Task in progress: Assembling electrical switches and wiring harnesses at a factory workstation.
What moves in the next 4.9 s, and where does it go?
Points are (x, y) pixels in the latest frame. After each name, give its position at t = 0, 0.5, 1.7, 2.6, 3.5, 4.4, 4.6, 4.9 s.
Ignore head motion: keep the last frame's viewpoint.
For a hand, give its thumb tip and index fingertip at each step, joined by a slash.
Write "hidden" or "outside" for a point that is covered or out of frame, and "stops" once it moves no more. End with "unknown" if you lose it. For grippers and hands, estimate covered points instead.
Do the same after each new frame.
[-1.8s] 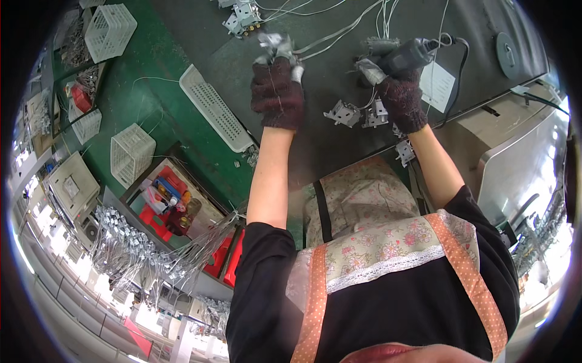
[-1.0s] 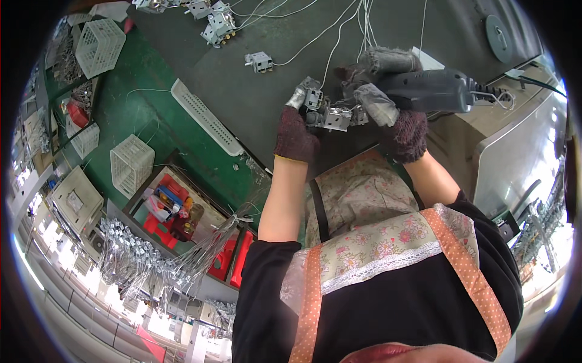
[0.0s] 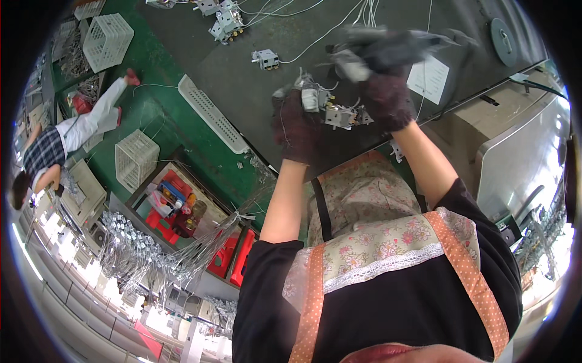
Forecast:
dark gray electric screwdriver: (398, 50) (387, 59) (366, 32) (382, 37) (394, 75) (410, 58) (381, 52) (384, 62)
metal switch with wire lead: (318, 96) (314, 92) (342, 109) hidden hidden hidden hidden hidden
metal switch with wire lead: (266, 59) (290, 75) (311, 90) (338, 100) (338, 100) (338, 100) (338, 100) hidden
metal switch with wire lead: hidden hidden hidden (243, 39) (305, 89) (314, 90) (314, 87) (327, 85)
metal switch with wire lead: hidden hidden hidden (256, 69) (291, 57) stops
left hand: (307, 100)/(301, 94) (290, 81)/(280, 68) (318, 110)/(314, 92) (273, 66)/(248, 43) (321, 99)/(297, 79) (324, 101)/(310, 90) (313, 103)/(299, 90) (311, 75)/(289, 42)
right hand: (343, 72)/(343, 50) (338, 68)/(346, 49) (326, 52)/(332, 34) (335, 54)/(346, 34) (336, 82)/(346, 60) (349, 62)/(356, 44) (339, 65)/(346, 46) (339, 73)/(348, 56)

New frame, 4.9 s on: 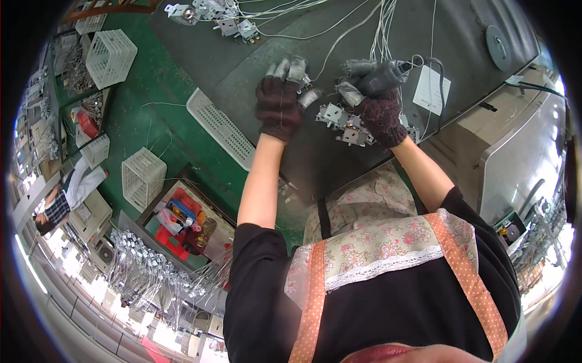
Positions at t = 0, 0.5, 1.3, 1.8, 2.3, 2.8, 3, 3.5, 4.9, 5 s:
dark gray electric screwdriver: (383, 78) (407, 81) (396, 84) (381, 48) (385, 57) (390, 69) (393, 79) (391, 87) (410, 67) (401, 72)
metal switch with wire lead: (331, 114) (331, 114) (331, 114) (360, 130) (351, 126) (351, 126) (351, 126) hidden hidden hidden
metal switch with wire lead: (298, 78) (317, 100) (320, 102) (345, 110) (336, 111) (336, 111) (336, 111) (336, 111) hidden hidden
metal switch with wire lead: hidden hidden hidden (253, 29) (252, 33) (312, 90) stops
metal switch with wire lead: hidden hidden hidden hidden (236, 33) (296, 74) stops
left hand: (315, 91)/(294, 61) (310, 113)/(307, 96) (313, 115)/(306, 96) (338, 132)/(333, 108) (266, 35)/(223, 35) (261, 73)/(257, 68) (309, 108)/(293, 85) (308, 101)/(309, 83) (317, 108)/(296, 88) (291, 85)/(260, 70)
right hand: (343, 91)/(350, 74) (347, 86)/(359, 64) (337, 101)/(339, 81) (342, 73)/(344, 56) (345, 67)/(356, 51) (354, 79)/(360, 60) (352, 87)/(360, 71) (349, 100)/(358, 77) (362, 71)/(373, 54) (355, 74)/(367, 55)

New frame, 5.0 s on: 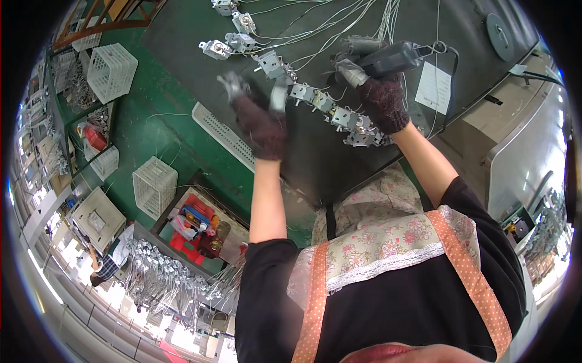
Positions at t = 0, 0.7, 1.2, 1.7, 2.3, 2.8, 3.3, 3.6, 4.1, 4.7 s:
dark gray electric screwdriver: (390, 61) (411, 89) hidden hidden hidden hidden (398, 95) (402, 95) (442, 89) (407, 78)
metal switch with wire lead: (286, 76) (303, 81) (314, 111) (311, 108) (307, 103) (320, 105) (329, 111) stops
metal switch with wire lead: (269, 63) (269, 63) (269, 63) (269, 63) (269, 63) (269, 63) (290, 87) stops
left hand: (280, 88)/(247, 76) (305, 84)/(289, 71) (290, 99)/(305, 95) (290, 96)/(303, 93) (289, 93)/(302, 90) (325, 122)/(320, 106) (310, 111)/(303, 81) (313, 110)/(310, 93) (315, 106)/(307, 92) (317, 106)/(310, 97)
right hand: (341, 69)/(352, 48) (351, 94)/(372, 64) unknown

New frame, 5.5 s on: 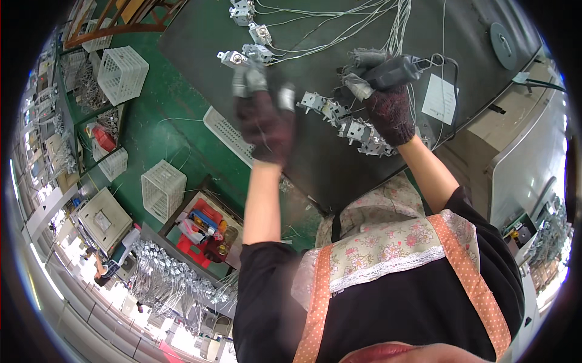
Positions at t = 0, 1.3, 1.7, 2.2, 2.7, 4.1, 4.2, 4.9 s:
dark gray electric screwdriver: (391, 74) (418, 125) (413, 123) (376, 57) (378, 72) (399, 87) (401, 85) (376, 74)
metal switch with wire lead: (233, 59) (303, 130) (306, 133) (323, 133) stops
metal switch with wire lead: (257, 53) (257, 53) (257, 53) (257, 53) (275, 58) (316, 111) (316, 111) (307, 108)
left hand: (291, 90)/(267, 69) (285, 119)/(305, 114) (288, 121)/(306, 117) (312, 129)/(300, 115) (271, 65)/(278, 45) (323, 120)/(309, 102) (323, 121)/(309, 103) (293, 67)/(268, 42)
right hand: (350, 83)/(359, 62) (353, 124)/(350, 98) (344, 123)/(341, 98) (335, 83)/(337, 60) (340, 95)/(347, 71) (348, 100)/(348, 84) (352, 94)/(349, 80) (334, 91)/(341, 75)

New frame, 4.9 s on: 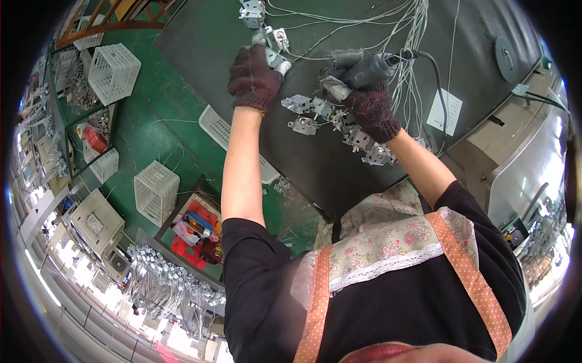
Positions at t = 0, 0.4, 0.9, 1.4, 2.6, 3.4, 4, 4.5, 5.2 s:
dark gray electric screwdriver: (369, 72) (407, 95) (401, 86) (403, 83) (365, 86) (434, 116) (417, 102) (390, 59) (381, 75)
metal switch with wire lead: (275, 60) (296, 87) (303, 92) (303, 91) stops
metal switch with wire lead: (278, 39) (292, 67) (287, 43) (287, 43) (287, 56) (302, 105) (306, 106) (302, 84) (302, 84)
bunch of wired metal switches: (252, 13) (252, 13) (252, 13) (252, 13) (252, 13) (252, 13) (252, 13) (252, 13) outside
left hand: (286, 65)/(260, 40) (296, 84)/(300, 79) (289, 83)/(302, 88) (291, 83)/(304, 87) (290, 64)/(283, 33) (287, 88)/(307, 86) (290, 86)/(307, 86) (272, 45)/(239, 22) outside
right hand: (327, 89)/(334, 73) (346, 107)/(344, 92) (341, 93)/(340, 76) (339, 94)/(340, 72) (323, 100)/(332, 75) (371, 119)/(367, 102) (351, 104)/(350, 86) (342, 67)/(353, 48) (334, 77)/(349, 59)

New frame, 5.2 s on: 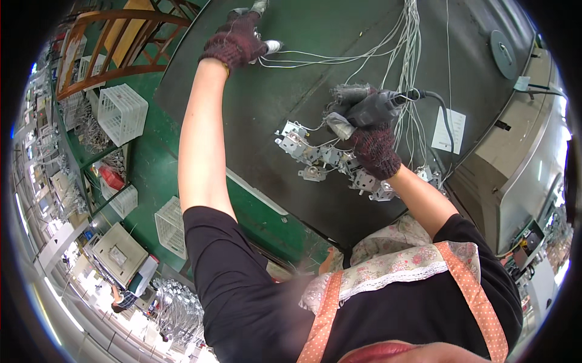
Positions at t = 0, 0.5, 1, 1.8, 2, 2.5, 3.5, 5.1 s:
dark gray electric screwdriver: (373, 109) (370, 104) (365, 98) hidden hidden hidden hidden hidden
bunch of wired metal switches: (255, 47) (266, 65) (270, 94) (331, 158) (329, 157) (328, 157) (330, 160) (290, 125)
left hand: (278, 40)/(263, 1) (286, 71)/(268, 44) (286, 104)/(283, 74) (302, 127)/(331, 127) (300, 130)/(327, 126) (302, 126)/(319, 126) (312, 128)/(327, 126) (301, 114)/(281, 93)

